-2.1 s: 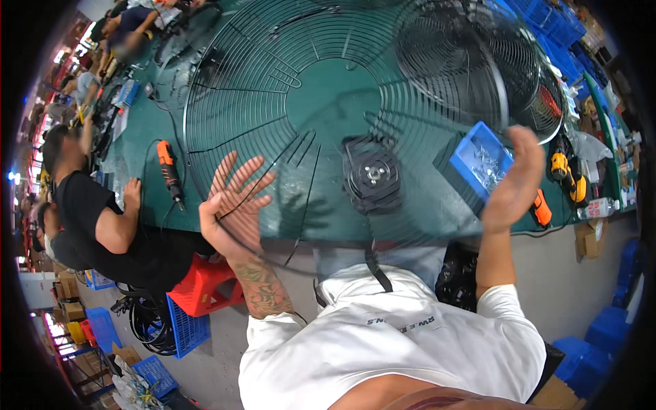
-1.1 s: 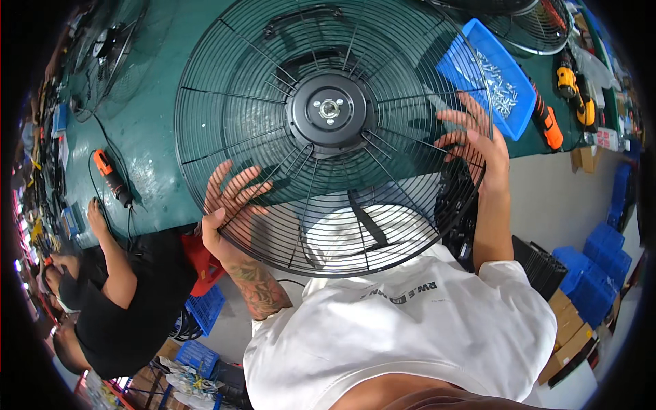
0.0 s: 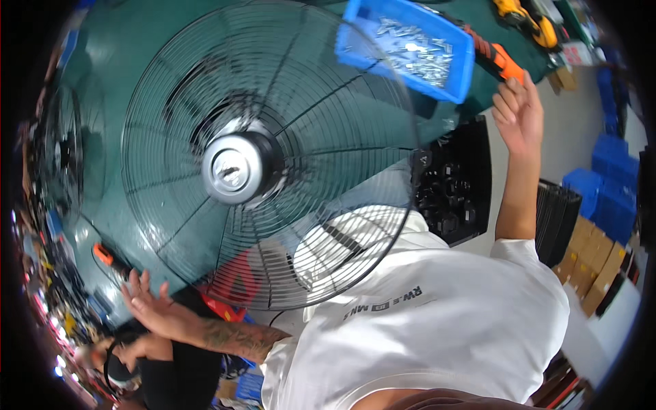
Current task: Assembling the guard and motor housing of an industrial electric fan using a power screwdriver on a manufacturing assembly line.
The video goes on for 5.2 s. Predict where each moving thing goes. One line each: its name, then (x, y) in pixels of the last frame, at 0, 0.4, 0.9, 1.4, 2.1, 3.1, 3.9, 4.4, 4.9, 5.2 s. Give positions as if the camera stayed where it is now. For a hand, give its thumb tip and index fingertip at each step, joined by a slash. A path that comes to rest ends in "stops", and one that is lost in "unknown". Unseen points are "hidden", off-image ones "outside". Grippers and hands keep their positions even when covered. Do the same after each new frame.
orange and black power screwdriver: (492, 55) (471, 30) (482, 36) (489, 43) (490, 44) (576, 141) (543, 266) (207, 52) (188, 69) (175, 48)
handful of silver screws: hidden hidden hidden (416, 36) (400, 30) hidden hidden hidden hidden hidden
small silver screw: hidden hidden hidden hidden hidden (412, 172) (343, 262) (190, 167) (175, 166) (169, 166)
left hand: (131, 295)/(124, 280) (343, 89)/(353, 64) (419, 80)/(417, 57) (436, 31)/(426, 40) (429, 26)/(411, 47) (413, 191)/(396, 175) (370, 224)/(344, 198) (125, 260)/(127, 238) (139, 249)/(148, 232) (161, 234)/(164, 223)
right hand: (527, 77)/(514, 87) (510, 45)/(481, 48) (510, 44)/(485, 47) (515, 51)/(492, 48) (516, 52)/(494, 48) (637, 157)/(621, 95) unknown

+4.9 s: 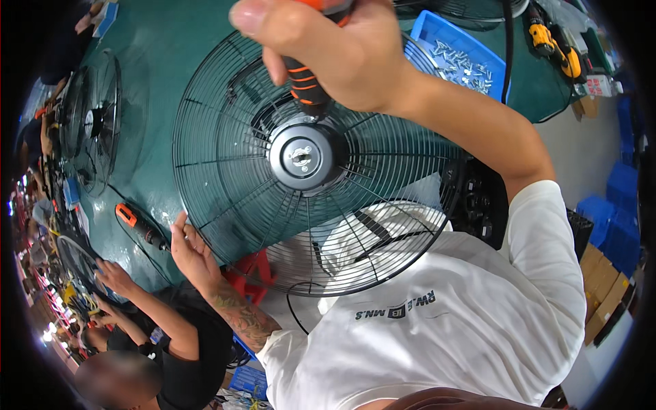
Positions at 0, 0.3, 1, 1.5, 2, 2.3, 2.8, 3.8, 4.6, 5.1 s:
orange and black power screwdriver: (310, 61) (291, 43) (244, 74) (372, 34) (431, 171) (432, 247) (396, 289) (199, 138) (170, 147) (174, 145)
handful of silver screws: hidden hidden hidden (189, 245) (244, 249) (292, 251) hidden hidden hidden hidden
small silver screw: (281, 145) (265, 144) (235, 161) hidden hidden hidden hidden hidden hidden hidden
small silver screw: hidden hidden hidden hidden hidden (340, 195) (353, 207) (255, 161) (259, 152) (253, 154)
left hand: (172, 226)/(184, 211) (200, 214)/(203, 204) (204, 213)/(210, 202) (171, 247)/(185, 217) (262, 216)/(293, 210) (320, 244)/(325, 241) (323, 259)/(320, 249) (188, 256)/(185, 236) (203, 220)/(205, 204) (201, 218)/(202, 199)
right hand: (247, 12)/outside (232, 93)/(233, 63) (242, 85)/(225, 67) unknown

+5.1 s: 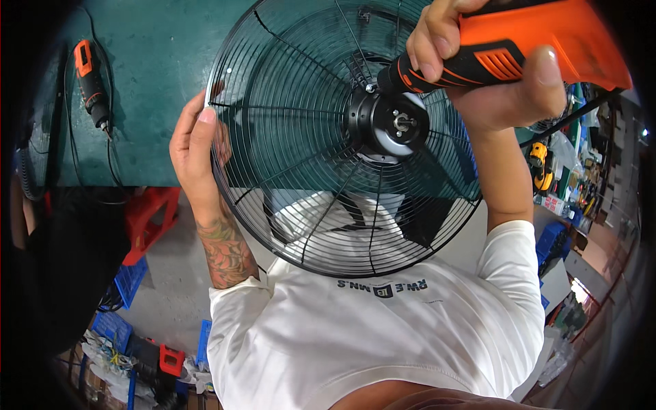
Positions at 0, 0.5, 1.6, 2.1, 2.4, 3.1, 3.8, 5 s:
orange and black power screwdriver: (497, 53) (492, 62) (600, 146) (543, 257) (527, 259) (516, 269) (502, 274) (465, 206)
handful of silver screws: hidden hidden (201, 156) (320, 182) (379, 197) hidden hidden hidden
small silver screw: hidden hidden hidden (387, 193) (393, 218) (395, 238) (389, 236) (338, 190)
left hand: (206, 108)/(215, 87) (208, 106)/(217, 87) (177, 162)/(199, 106) (414, 201)/(389, 219) (399, 225)/(390, 219) (407, 241)/(405, 206) (385, 236)/(402, 210) (242, 143)/(235, 119)
right hand: (585, 94)/(474, 3) (592, 118)/(467, 18) unknown

